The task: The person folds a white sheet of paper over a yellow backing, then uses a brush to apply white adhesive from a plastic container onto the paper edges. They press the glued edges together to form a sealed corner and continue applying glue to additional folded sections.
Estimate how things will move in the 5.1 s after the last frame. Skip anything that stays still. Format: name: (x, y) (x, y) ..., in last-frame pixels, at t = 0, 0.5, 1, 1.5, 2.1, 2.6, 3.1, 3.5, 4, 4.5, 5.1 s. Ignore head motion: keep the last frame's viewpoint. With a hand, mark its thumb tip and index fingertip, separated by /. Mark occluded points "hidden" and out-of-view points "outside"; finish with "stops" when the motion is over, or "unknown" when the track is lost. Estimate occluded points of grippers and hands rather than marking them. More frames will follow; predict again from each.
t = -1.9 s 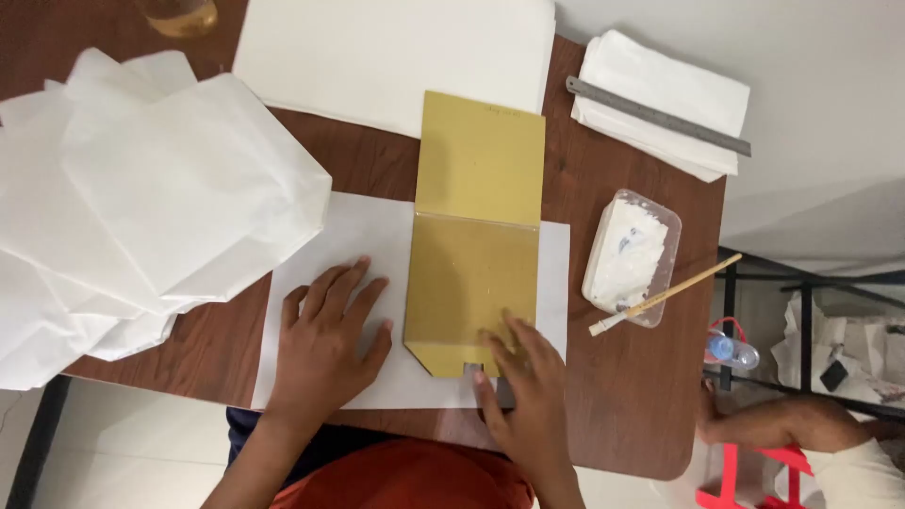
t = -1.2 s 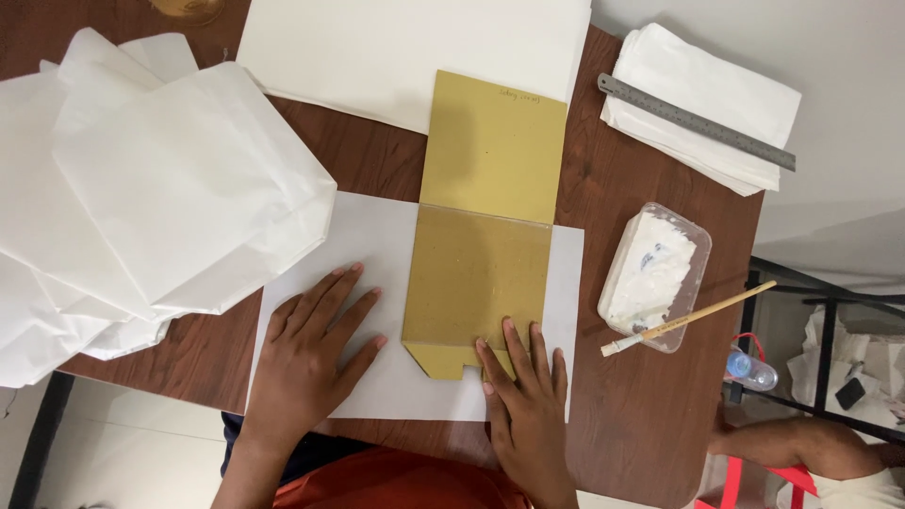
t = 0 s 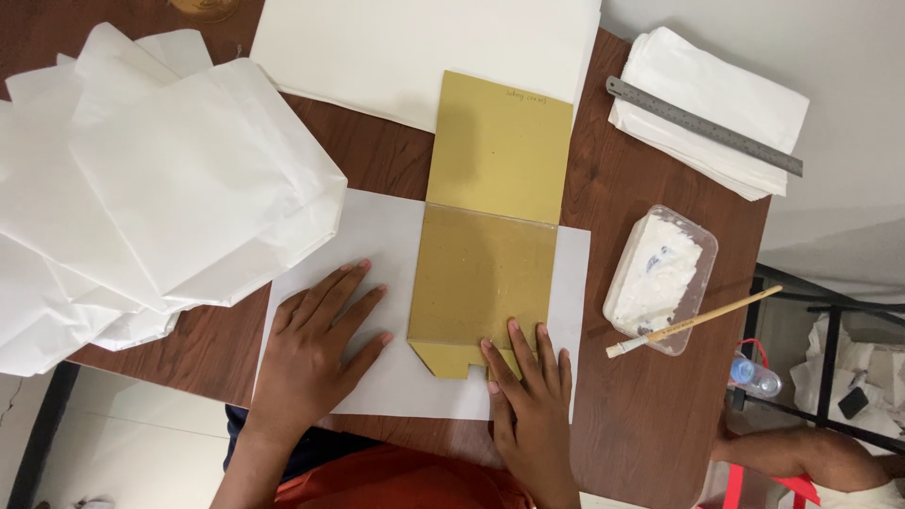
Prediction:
white paper sheet: (396, 307) (396, 307) (387, 308) (387, 309) (388, 306) (388, 309) (390, 310) (474, 300) (486, 303) (486, 322) (482, 326)
left hand: (384, 330)/(381, 292) (327, 335)/(325, 326) (320, 395)/(309, 365) (293, 376)/(268, 345) (270, 370)/(285, 359) (269, 374)/(286, 362) (291, 388)/(309, 376) (511, 409)/(538, 411) (491, 368)/(508, 321) (480, 342)/(501, 283) (485, 284)/(502, 269)
right hand: (497, 385)/(484, 342) (490, 387)/(484, 344) (500, 387)/(482, 349) (501, 386)/(501, 349) (501, 378)/(496, 346) (500, 379)/(496, 349) (500, 380)/(497, 350) (533, 388)/(534, 335) (519, 376)/(514, 341) (510, 379)/(517, 346) (480, 418)/(478, 397)

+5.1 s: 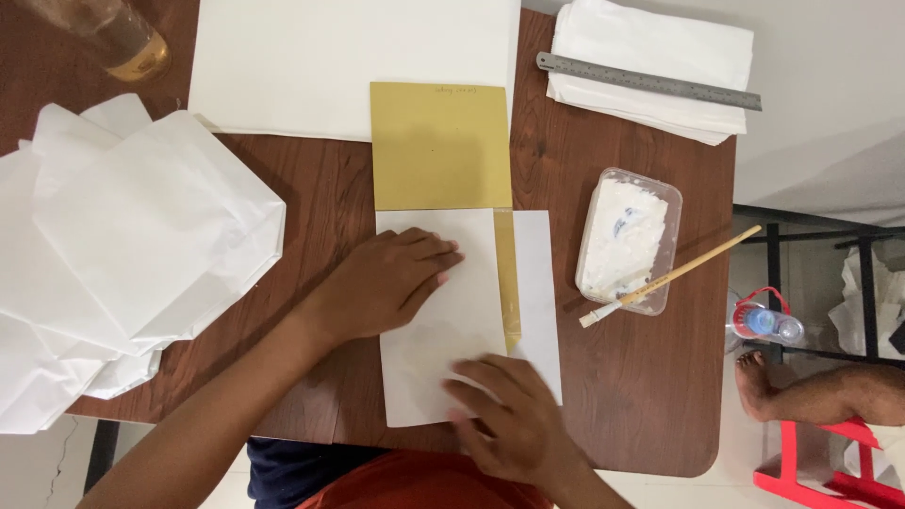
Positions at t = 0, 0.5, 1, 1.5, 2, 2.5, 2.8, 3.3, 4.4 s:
white paper sheet: (455, 318) (462, 319) (461, 322) (454, 322) (418, 332) stops
yellow cardboard template: (443, 197) (442, 210) (434, 196) (427, 198) (413, 196) (412, 192) (411, 189) (409, 187) (409, 179)
left hand: (442, 276)/(461, 259) (451, 278)/(453, 263) (461, 294)/(450, 257) (444, 280)/(451, 252) (433, 285)/(460, 236) (432, 289)/(447, 245) (432, 279)/(450, 246) (445, 279)/(450, 232) (443, 299)/(447, 225)
right hand: (452, 406)/(447, 386) outside/(379, 425) (522, 402)/(564, 366) (501, 385)/(560, 336) (466, 404)/(455, 361) (483, 336)/(474, 309) (465, 338)/(463, 287) (469, 360)/(504, 321) (470, 336)/(464, 287)

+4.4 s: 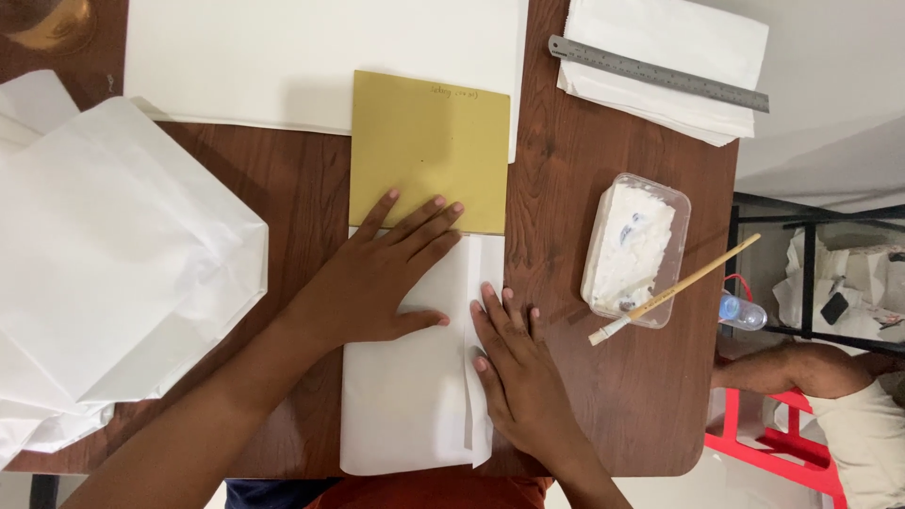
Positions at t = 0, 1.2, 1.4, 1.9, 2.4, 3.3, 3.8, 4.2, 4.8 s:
left hand: (451, 318)/(454, 236) (454, 322)/(453, 246) (457, 320)/(470, 245) (455, 312)/(471, 252) (453, 313)/(468, 253) (470, 305)/(465, 242) (458, 314)/(468, 247) (458, 313)/(465, 235) (461, 313)/(479, 248)
right hand: (480, 358)/(474, 304) (457, 380)/(466, 303) (458, 384)/(467, 302) (459, 467)/(477, 363) (487, 445)/(501, 442) (512, 350)/(501, 312) (485, 321)/(480, 269) (483, 311)/(477, 260) (464, 339)/(489, 271)

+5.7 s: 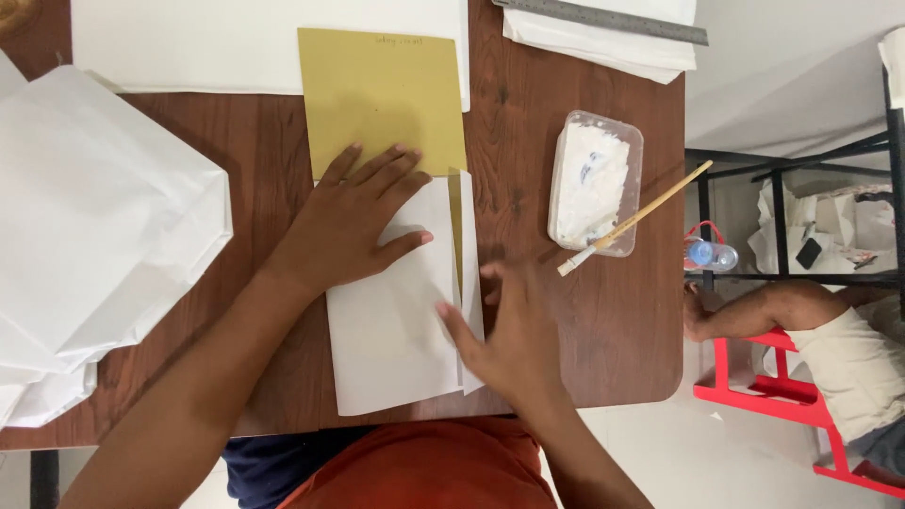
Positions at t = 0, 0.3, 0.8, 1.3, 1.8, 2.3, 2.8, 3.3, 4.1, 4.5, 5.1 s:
white paper sheet: (397, 293) (403, 294) (403, 292) (402, 291) (403, 296) (406, 295) (410, 292) (413, 292) (407, 298) (424, 294) (415, 294)
left hand: (429, 238)/(426, 182) (423, 244)/(426, 188) (421, 245)/(429, 188) (423, 243)/(435, 184) (417, 229)/(433, 196) (413, 211)/(433, 190) (390, 210)/(437, 195) (411, 214)/(434, 197) (415, 215)/(433, 191) (412, 217)/(426, 192) (433, 223)/(416, 202)
right hand: (442, 307)/(487, 269) (479, 239)/(480, 249) (446, 217)/(452, 235) (443, 221)/(450, 239) (457, 291)/(453, 249) (466, 456)/(452, 380) (371, 409)/(329, 330) outside/(352, 436) (452, 394)/(443, 346) (524, 363)/(515, 342) (719, 310)/(721, 285)

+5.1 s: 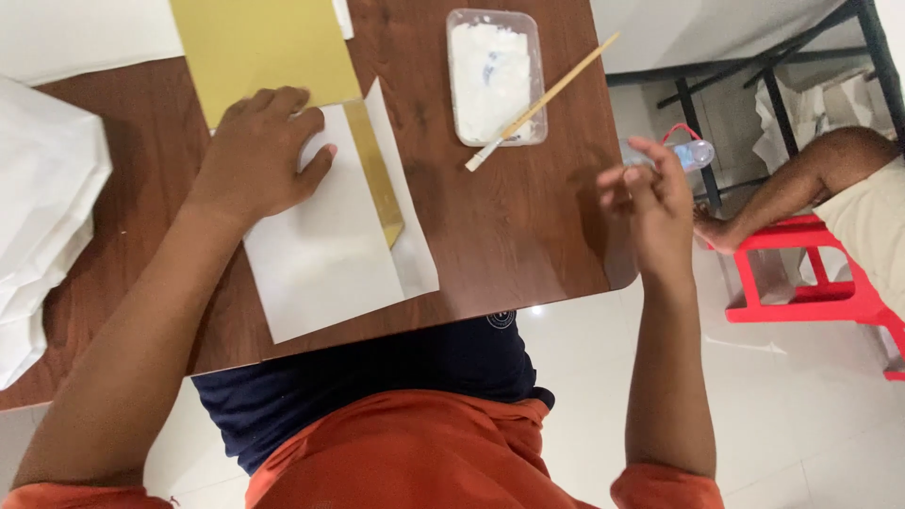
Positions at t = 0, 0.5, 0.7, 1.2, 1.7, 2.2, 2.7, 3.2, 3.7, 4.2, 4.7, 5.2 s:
white paper sheet: (332, 226) (334, 235) (335, 230) (341, 210) (344, 202) (339, 207) (324, 213) (318, 212) (323, 222) (327, 224) (319, 224) (326, 225)
wooden glue brush: (543, 100) (544, 107) (548, 121) (644, 33) (619, 59) (636, 67) (633, 70) (615, 50) (655, 23) (542, 65) (437, 163) (489, 96)
left hand: (328, 151)/(310, 136) (379, 157)/(323, 126) (381, 154)/(324, 117) (387, 138)/(338, 116) (378, 140)/(366, 138) (386, 157)/(377, 133) (377, 150)/(369, 127) (343, 137)/(351, 139) (323, 168)/(324, 116) (328, 173)/(321, 133) (337, 197)/(315, 130) (342, 220)/(316, 127)
right hand: (628, 168)/(630, 145) outside/(573, 54) (552, 39)/(572, 62) outside (679, 43)/outside (682, 16)/(676, 44) (692, 27)/(684, 35) (654, 11)/(657, 23) outside/(651, 26) (580, 42)/(542, 65) (408, 155)/(427, 162) (462, 91)/(467, 122)

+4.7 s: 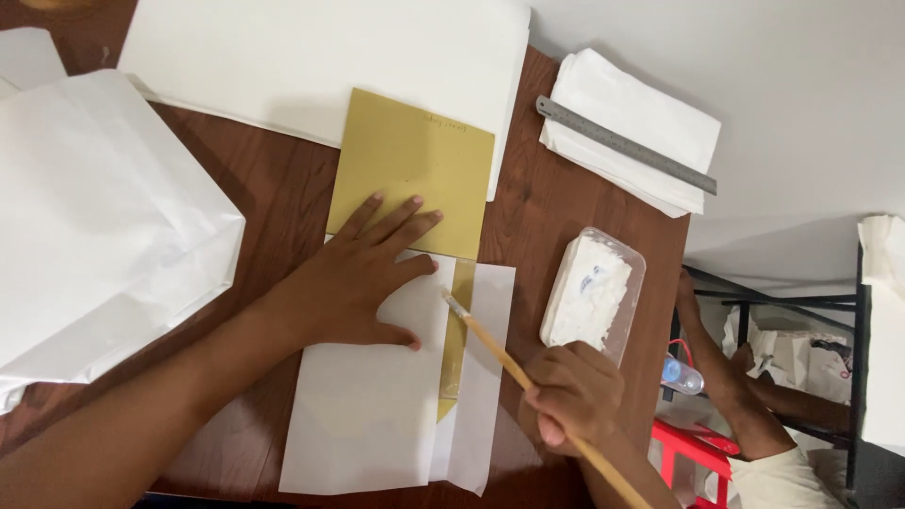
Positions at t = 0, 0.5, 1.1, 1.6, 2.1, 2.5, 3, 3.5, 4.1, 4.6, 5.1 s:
wooden glue brush: (549, 406) (612, 356) (584, 403) (596, 320) (529, 418) (587, 307) (547, 435) (601, 337) (680, 369) (760, 408) (766, 414)
left hand: (418, 350)/(428, 273) (409, 369)/(430, 269) (413, 368)/(450, 254) (413, 365)/(452, 251) (416, 365)/(452, 249) (411, 369)/(451, 248) (412, 369)/(450, 249) (411, 369)/(449, 249) (409, 366)/(450, 250) (400, 361)/(429, 248) (405, 349)/(422, 272)
right hand: (552, 432)/(540, 402) (600, 352)/(580, 362) (549, 376)/(542, 359) (586, 313)/(557, 321) (510, 420)/(520, 400) (578, 305)/(552, 315) (514, 412)/(517, 410) (585, 322)/(574, 313) (664, 358)/(617, 355) (763, 398)/(737, 385) (767, 402)/(727, 386)

